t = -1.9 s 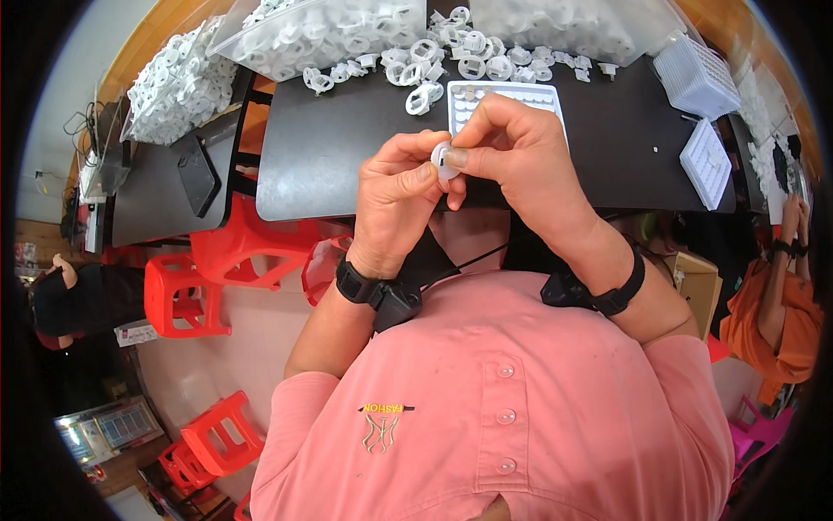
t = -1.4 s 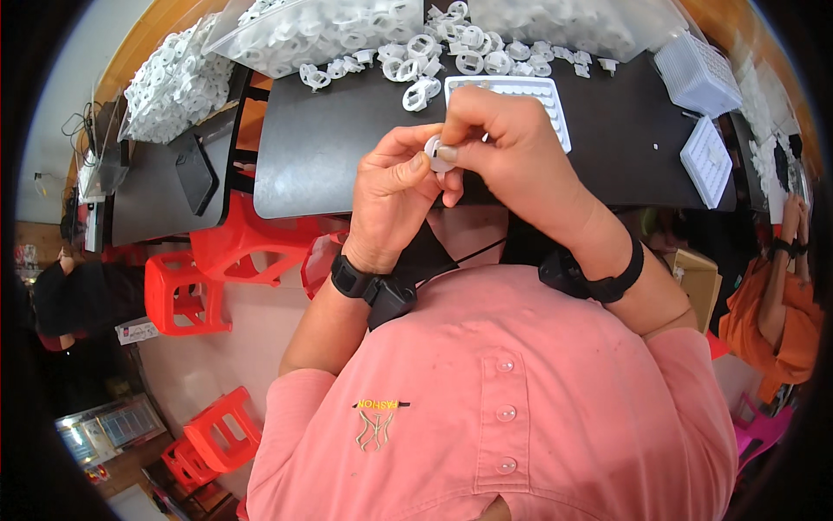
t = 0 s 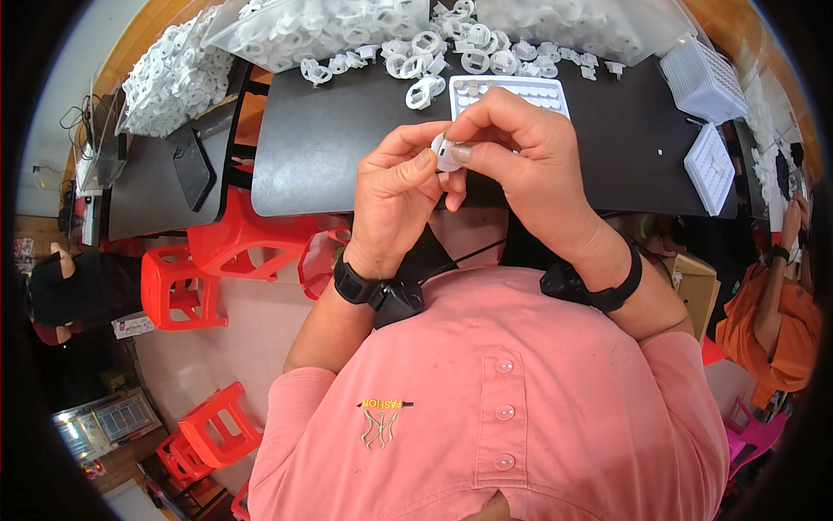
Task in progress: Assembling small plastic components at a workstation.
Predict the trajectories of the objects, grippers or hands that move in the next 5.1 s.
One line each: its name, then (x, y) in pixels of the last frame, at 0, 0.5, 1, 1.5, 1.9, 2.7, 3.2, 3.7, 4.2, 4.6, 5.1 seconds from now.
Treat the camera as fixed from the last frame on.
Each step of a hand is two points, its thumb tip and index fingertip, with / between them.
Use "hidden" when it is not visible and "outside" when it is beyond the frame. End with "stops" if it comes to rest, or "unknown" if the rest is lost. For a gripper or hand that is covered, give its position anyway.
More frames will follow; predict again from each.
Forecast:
white round plastic housing: (446, 152) (446, 154) (450, 157) (438, 149) (442, 148) (445, 149) (450, 159) (452, 161) (495, 170) (530, 191) (541, 248)
left hand: (424, 152)/(448, 125) (424, 154)/(445, 128) (428, 161)/(447, 129) (420, 149)/(445, 123) (417, 151)/(438, 120) (421, 150)/(443, 120) (423, 157)/(446, 130) (431, 161)/(454, 137) (465, 168)/(492, 137) (504, 190)/(525, 160) (522, 257)/(540, 217)
right hand: (459, 147)/(462, 152) (457, 150)/(462, 151) (463, 151)/(467, 145) (451, 145)/(453, 134) (467, 150)/(460, 139) (463, 146)/(460, 150) (467, 155)/(472, 154) (463, 154)/(470, 140) (515, 167)/(515, 165) (542, 186)/(549, 182) (551, 246)/(558, 239)

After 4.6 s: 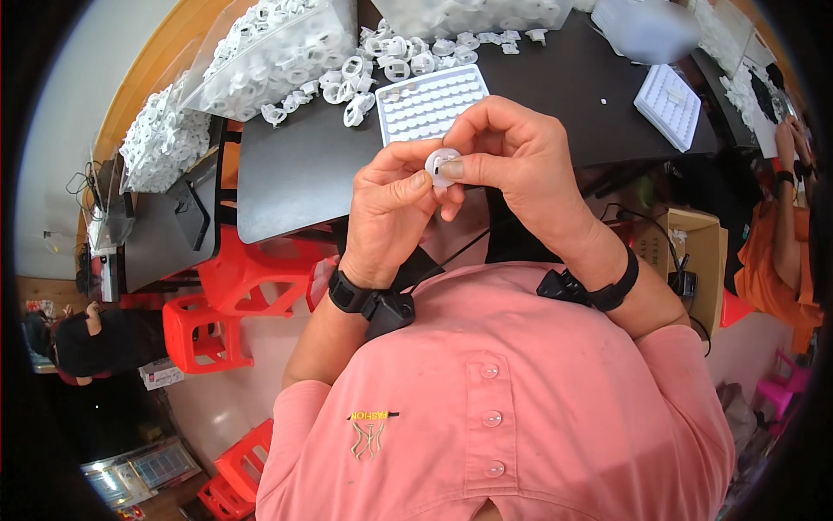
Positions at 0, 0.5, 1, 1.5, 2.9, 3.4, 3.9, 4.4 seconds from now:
white round plastic housing: (442, 167) (467, 218) (479, 224) (479, 209) (411, 153) (405, 152) (404, 152) (411, 156)
left hand: (417, 172)/(437, 142) (445, 230)/(463, 190) (449, 228)/(472, 188) (445, 200)/(477, 171) (394, 158)/(412, 134) (382, 152)/(408, 130) (381, 151)/(407, 130) (389, 158)/(414, 138)
right hand: (450, 159)/(457, 154) (476, 214)/(484, 206) (487, 232)/(502, 220) (502, 215)/(504, 199) (438, 149)/(423, 145) (423, 142)/(413, 143) (422, 142)/(413, 143) (430, 145)/(424, 144)

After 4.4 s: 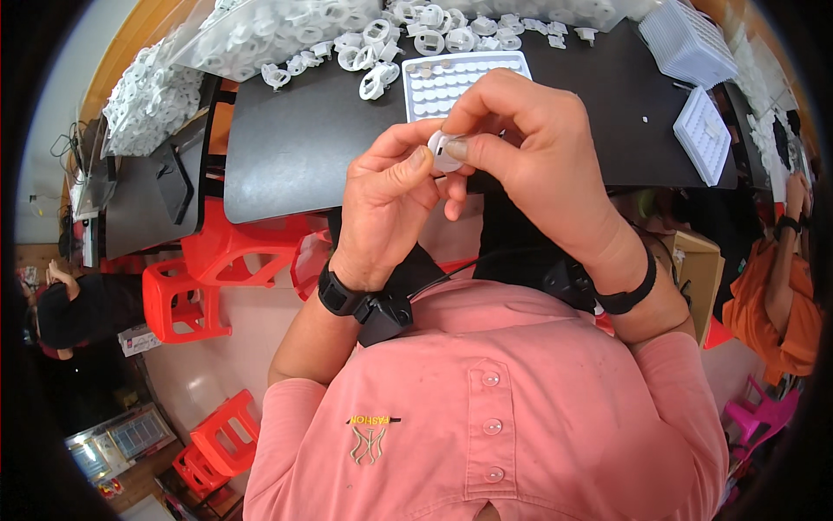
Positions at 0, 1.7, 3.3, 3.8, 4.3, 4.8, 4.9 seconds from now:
white round plastic housing: (372, 86) (372, 86) (446, 106) (431, 131) (402, 127) (398, 120) (392, 114)
left hand: (417, 149)/(447, 126) (350, 105)/(359, 91) (403, 116)/(399, 94) (385, 109)/(432, 109) (364, 129)/(391, 101) (362, 126)/(385, 100) (357, 122)/(380, 96)
right hand: (470, 141)/(465, 139) outside (467, 94)/(454, 76) (436, 105)/(407, 67) (480, 49)/(474, 41) (462, 62)/(459, 62) (460, 62)/(459, 62)

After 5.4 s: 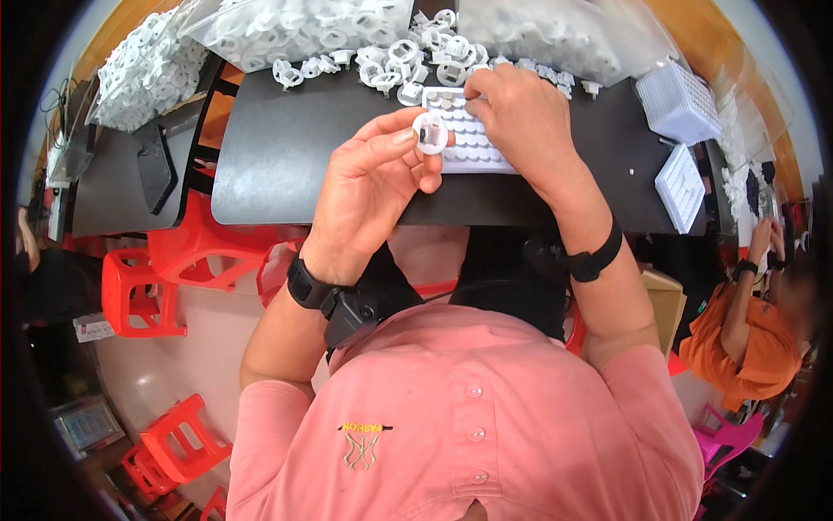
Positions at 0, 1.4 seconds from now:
right hand: (482, 102)/(481, 100) (462, 158)/(464, 147)

